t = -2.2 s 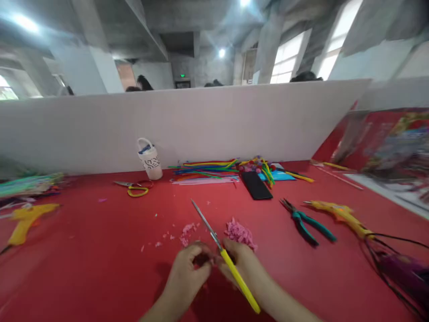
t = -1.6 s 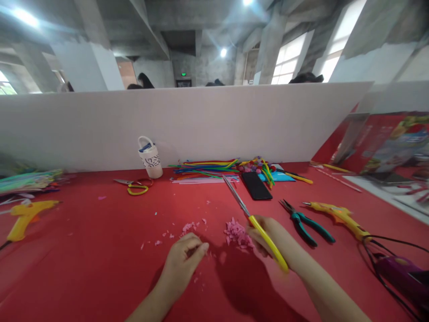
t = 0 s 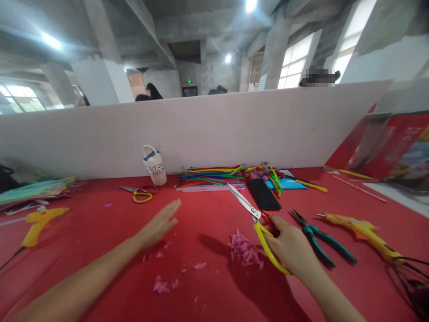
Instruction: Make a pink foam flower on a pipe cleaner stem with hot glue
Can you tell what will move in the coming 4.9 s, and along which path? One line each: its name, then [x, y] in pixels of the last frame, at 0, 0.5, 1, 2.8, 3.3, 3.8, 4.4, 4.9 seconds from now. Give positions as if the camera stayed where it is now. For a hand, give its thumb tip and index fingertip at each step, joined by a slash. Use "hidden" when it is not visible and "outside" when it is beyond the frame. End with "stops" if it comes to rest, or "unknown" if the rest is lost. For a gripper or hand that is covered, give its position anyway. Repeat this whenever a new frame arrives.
large scissors with yellow and red handles: [258, 220] [252, 225] [249, 223] [237, 207] [222, 208] stops
small pink scraps: [163, 285] [200, 268] [188, 271] hidden hidden hidden hidden hidden
left hand: [176, 228]/[183, 215] [193, 276]/[204, 245] [167, 284]/[163, 250] unknown
right hand: [263, 230]/[263, 229] [258, 235]/[257, 232] [255, 235]/[253, 229] [242, 211]/[242, 204] [194, 222]/[193, 215] [169, 216]/[168, 220] [220, 185]/[221, 180] [230, 174]/[230, 169]

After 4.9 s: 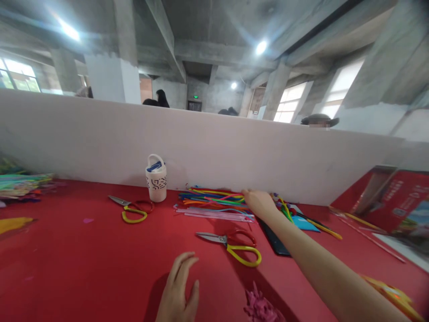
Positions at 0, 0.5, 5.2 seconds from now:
left hand: [189, 278]/[197, 259] [184, 268]/[188, 251] [177, 267]/[179, 257]
right hand: [242, 202]/[242, 195] [223, 262]/[220, 263] unknown

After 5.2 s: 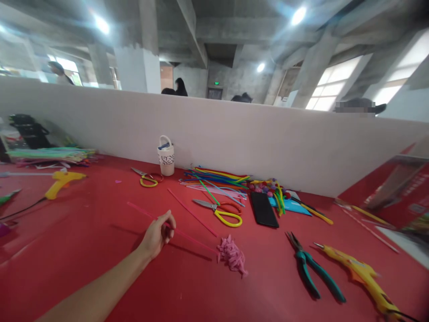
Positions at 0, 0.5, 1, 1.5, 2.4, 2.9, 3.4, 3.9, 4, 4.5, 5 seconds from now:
pink pipe cleaner: [171, 230] [171, 229] [182, 224] [169, 225] [169, 212] [171, 212] [172, 212] [172, 211] [171, 211] [168, 212] [193, 240]
left hand: [173, 214]/[176, 210] [172, 213]/[172, 228] [180, 221]/[178, 221] [179, 223]/[176, 224] [162, 212]/[163, 211] [162, 213]/[164, 212] [163, 212]/[164, 211] [162, 212]/[164, 212] [162, 212]/[164, 211] [164, 211]/[165, 211] [188, 233]/[187, 236]

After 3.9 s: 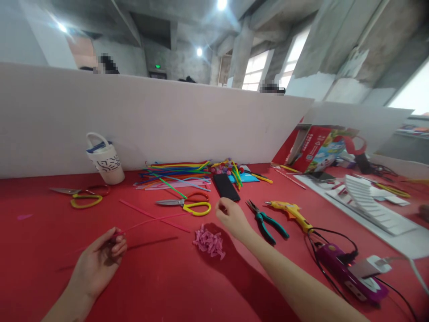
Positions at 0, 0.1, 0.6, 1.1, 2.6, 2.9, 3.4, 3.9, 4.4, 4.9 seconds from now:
pink pipe cleaner: [129, 228] [128, 229] [124, 231] [162, 254] [172, 239] [164, 266] [183, 294] [182, 298] [180, 300] [184, 306]
left hand: [115, 234]/[116, 234] [115, 234]/[116, 234] [117, 232]/[118, 233] [153, 249]/[153, 253] [155, 254]/[152, 249] [150, 246]/[147, 245] [165, 263]/[161, 262] [166, 265]/[161, 264] [166, 266]/[162, 266] [164, 265]/[162, 268]
right hand: [205, 219]/[204, 212] [196, 229]/[195, 226] [190, 250]/[177, 245] [188, 254]/[176, 251] [181, 258]/[173, 266] [172, 274]/[167, 291] [174, 260]/[168, 263] [174, 260]/[168, 266] [172, 263]/[172, 272] [170, 264]/[170, 273]

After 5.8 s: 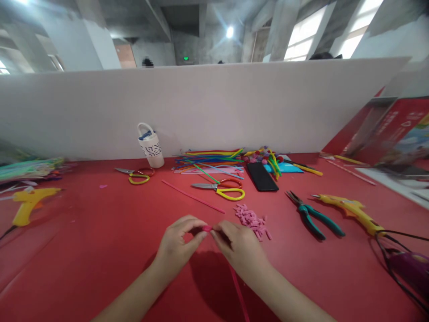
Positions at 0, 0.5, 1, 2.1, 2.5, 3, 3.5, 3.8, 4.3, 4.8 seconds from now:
pink pipe cleaner: [234, 276] [234, 277] [244, 278] [207, 237] [207, 236] [210, 232] [209, 237] [211, 229] [207, 234] [206, 237]
left hand: [207, 232]/[211, 231] [206, 233]/[213, 233] [205, 235]/[213, 236] [207, 245]/[206, 242] [207, 244]/[207, 242] [212, 242]/[208, 238] [215, 242]/[211, 243] [210, 236]/[207, 237] [207, 242]/[208, 241] [207, 247]/[207, 246]

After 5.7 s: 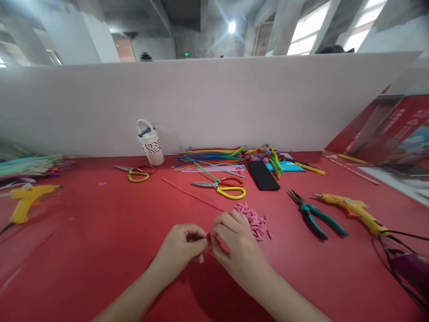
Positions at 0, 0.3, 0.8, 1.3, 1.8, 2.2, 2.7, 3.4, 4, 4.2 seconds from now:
pink pipe cleaner: [209, 237] [262, 253] [263, 243] [265, 246] [262, 248] [265, 251] [208, 230] stops
left hand: [207, 244]/[208, 250] [208, 238]/[210, 247] [207, 236]/[207, 245] [203, 245]/[204, 251] [206, 243]/[206, 250] [206, 239]/[206, 246] [209, 236]/[205, 235] [211, 235]/[205, 234] [211, 233]/[208, 235] [213, 236]/[210, 239]
right hand: [217, 235]/[213, 243] [211, 241]/[205, 249] [215, 233]/[211, 238] [214, 239]/[211, 245] [209, 246]/[207, 254] [209, 244]/[207, 255] [220, 228]/[211, 231] [216, 230]/[212, 235] [213, 228]/[211, 238] [213, 228]/[211, 237]

